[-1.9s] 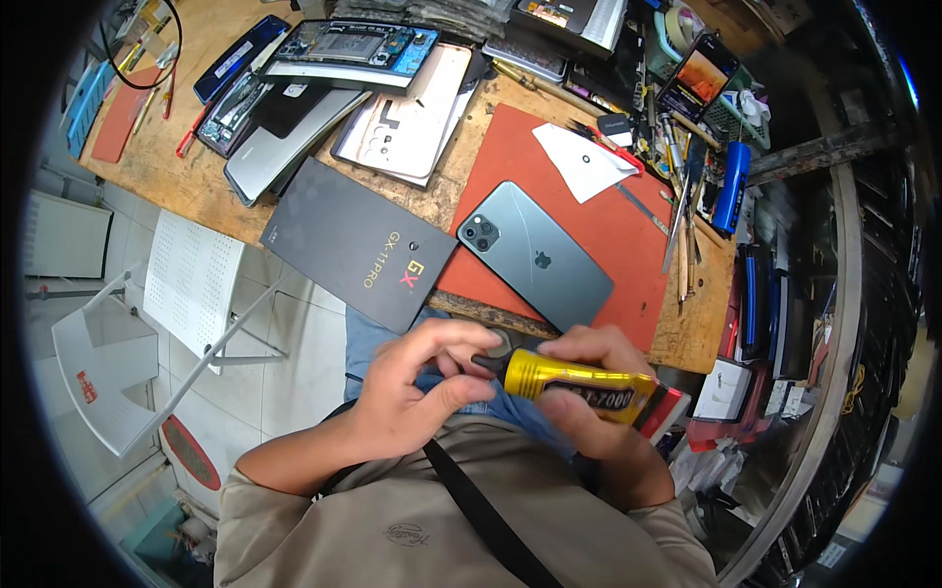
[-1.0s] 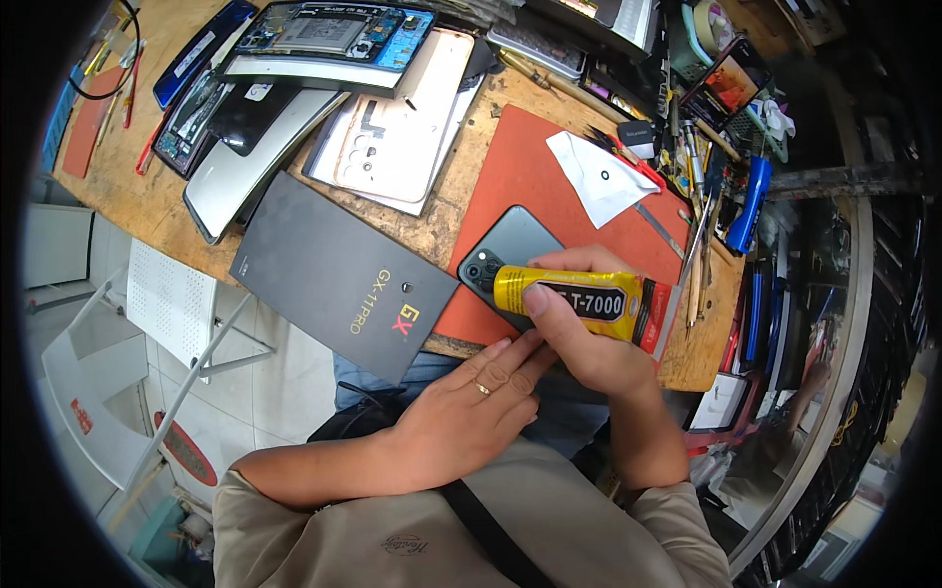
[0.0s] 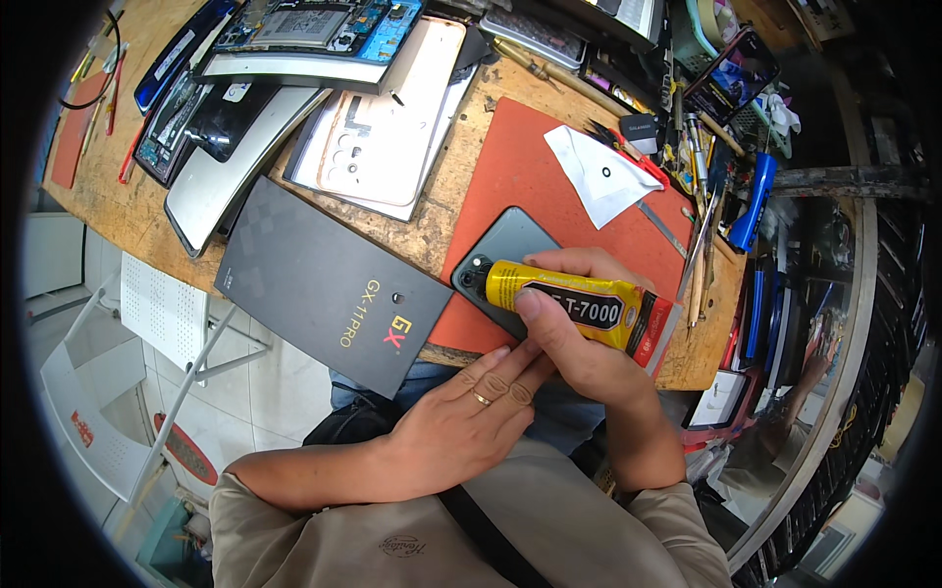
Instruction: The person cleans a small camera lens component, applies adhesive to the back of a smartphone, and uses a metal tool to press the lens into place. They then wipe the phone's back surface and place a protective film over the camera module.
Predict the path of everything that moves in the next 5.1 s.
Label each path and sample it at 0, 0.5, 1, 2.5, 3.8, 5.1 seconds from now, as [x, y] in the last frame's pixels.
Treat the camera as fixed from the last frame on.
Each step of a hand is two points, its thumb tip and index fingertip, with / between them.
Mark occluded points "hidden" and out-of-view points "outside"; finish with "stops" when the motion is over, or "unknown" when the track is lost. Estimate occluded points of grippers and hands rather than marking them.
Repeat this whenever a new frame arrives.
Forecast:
yellow T-7000 glue tube: [575, 304] [579, 309] [586, 314] [579, 318] [670, 430] [695, 446]
small black glue cap: hidden hidden hidden hidden [543, 423] [572, 430]
left hand: [514, 425]/[508, 410] [515, 424]/[512, 405] [515, 422]/[516, 400] [514, 420]/[519, 394] [534, 437]/[545, 414] [572, 436]/[546, 441]
right hand: [521, 299]/[531, 269] [523, 299]/[534, 269] [528, 301]/[539, 273] [519, 305]/[531, 276] [630, 405]/[588, 364] [627, 440]/[621, 388]

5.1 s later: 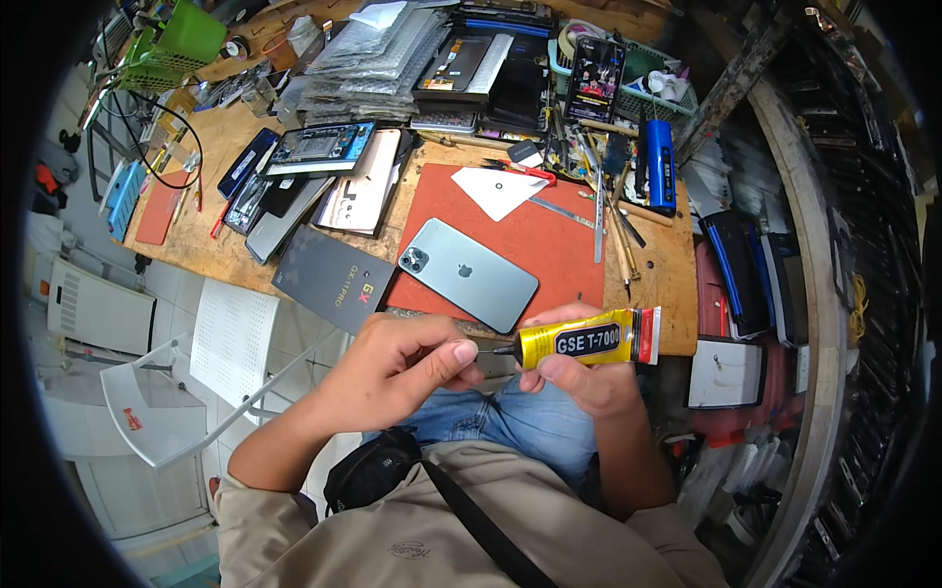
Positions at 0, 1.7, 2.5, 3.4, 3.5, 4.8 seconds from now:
yellow T-7000 glue tube: [583, 341] [624, 146] [585, 157] stops
flat metal pry tool: [562, 213] [562, 213] [563, 236] [453, 279] [453, 280] [423, 304]
left hand: [470, 349]/[467, 371] [216, 274]/[219, 263] [241, 288]/[245, 277] stops
right hand: [540, 366]/[528, 322] [631, 165]/[657, 159] [604, 256]/[603, 243] [473, 275]/[414, 264] [474, 275]/[417, 264] [446, 311]/[411, 268]

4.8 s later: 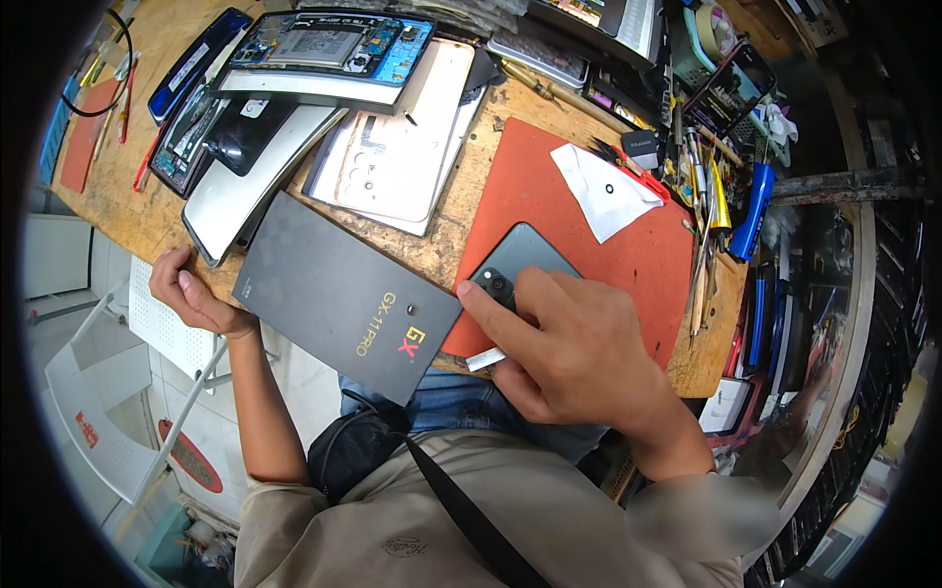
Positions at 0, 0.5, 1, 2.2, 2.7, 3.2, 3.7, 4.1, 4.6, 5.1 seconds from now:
flat metal pry tool: [496, 354] [503, 369] [630, 333] [530, 309] [538, 312] [575, 327] [569, 337] [568, 338] [570, 340] [521, 354]
left hand: [181, 277]/[182, 249] [181, 277]/[181, 248] [185, 276]/[184, 248] [419, 403]/[391, 337] stops
right hand: [514, 352]/[476, 292] [532, 352]/[483, 300] [634, 316]/[630, 265] [504, 303]/[497, 298] [521, 306]/[512, 294] [543, 315]/[543, 296] [538, 320]/[539, 304] [535, 320]/[536, 304] [535, 322]/[538, 304] [486, 342]/[485, 322]

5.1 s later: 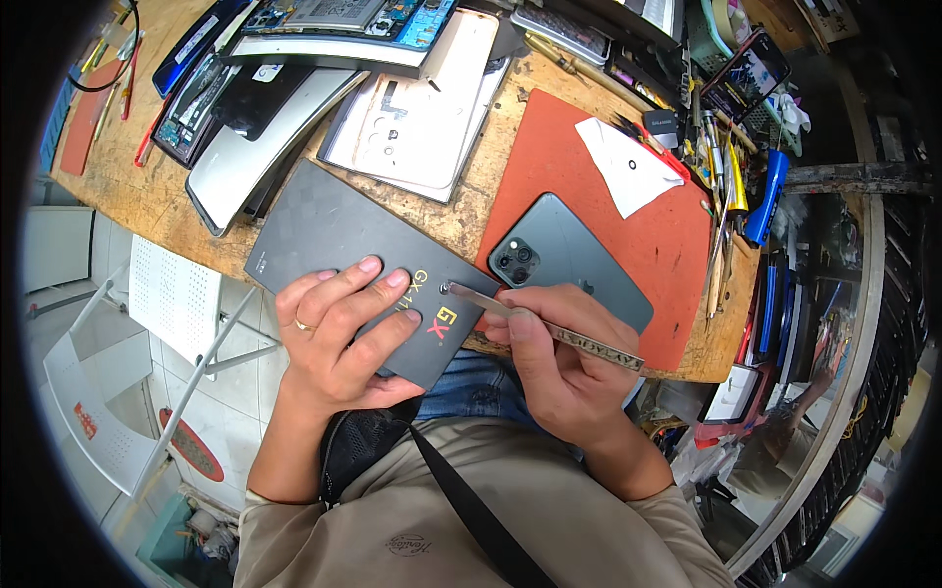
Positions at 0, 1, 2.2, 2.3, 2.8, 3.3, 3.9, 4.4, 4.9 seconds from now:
flat metal pry tool: [546, 328] [593, 314] [595, 311] [595, 308] [608, 301] [559, 303] [605, 215] stops
right hand: [510, 315]/[509, 293] [561, 306]/[558, 292] [566, 303]/[560, 287] [568, 302]/[563, 283] [588, 304]/[584, 275] [543, 302]/[529, 280] [568, 227]/[562, 234] [559, 232]/[551, 236] [562, 228]/[553, 232]

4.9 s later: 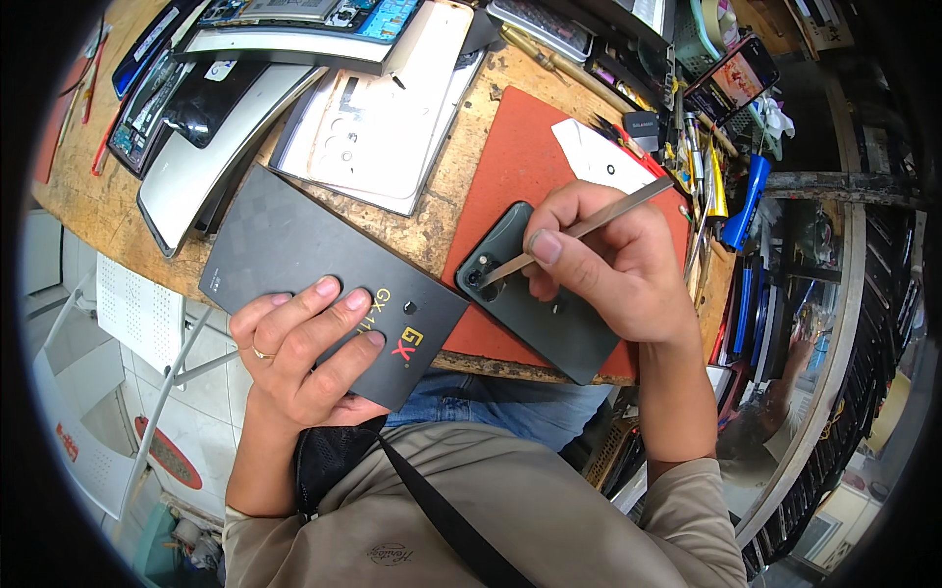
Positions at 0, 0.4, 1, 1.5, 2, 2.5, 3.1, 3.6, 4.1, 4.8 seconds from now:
flat metal pry tool: [577, 231] [620, 226] [529, 317] [576, 300] [572, 294] [553, 325] [588, 304] [573, 307] [582, 305] [586, 313]
right hand: [537, 244]/[527, 246] [603, 221]/[581, 218] [498, 317]/[489, 295] [548, 299]/[537, 285] [543, 292]/[531, 279] [528, 323]/[514, 300] [570, 296]/[549, 281] [545, 297]/[526, 285] [557, 295]/[537, 283] [560, 306]/[545, 285]

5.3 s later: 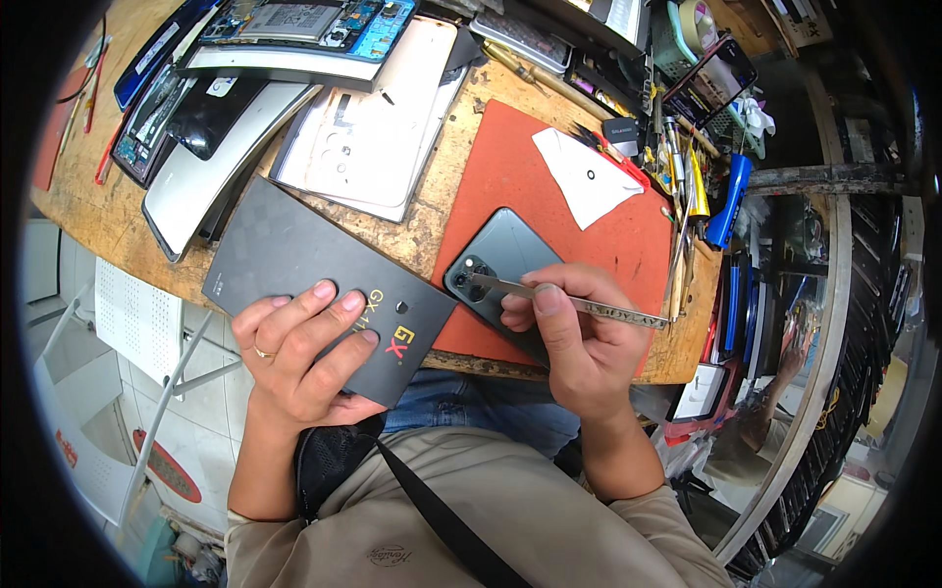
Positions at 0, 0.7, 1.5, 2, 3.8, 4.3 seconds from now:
flat metal pry tool: [570, 301] [564, 303] [569, 307] [566, 310] hidden [630, 293]
black GX-11PRO box: [327, 291] [328, 293] [327, 294] [326, 293] [657, 284] [679, 299]
small black camera lens ring: [590, 173] [590, 173] [590, 173] [590, 173] [590, 173] [569, 162]
left hand: [396, 397]/[363, 339] [396, 397]/[363, 340] [395, 400]/[364, 339] [393, 401]/[363, 338] [648, 359]/[684, 335] [563, 157]/[562, 145]
right hand: [540, 293]/[524, 281] [529, 293]/[518, 281] [519, 298]/[513, 283] [513, 301]/[510, 289] [632, 357]/[719, 313] [657, 366]/[733, 343]

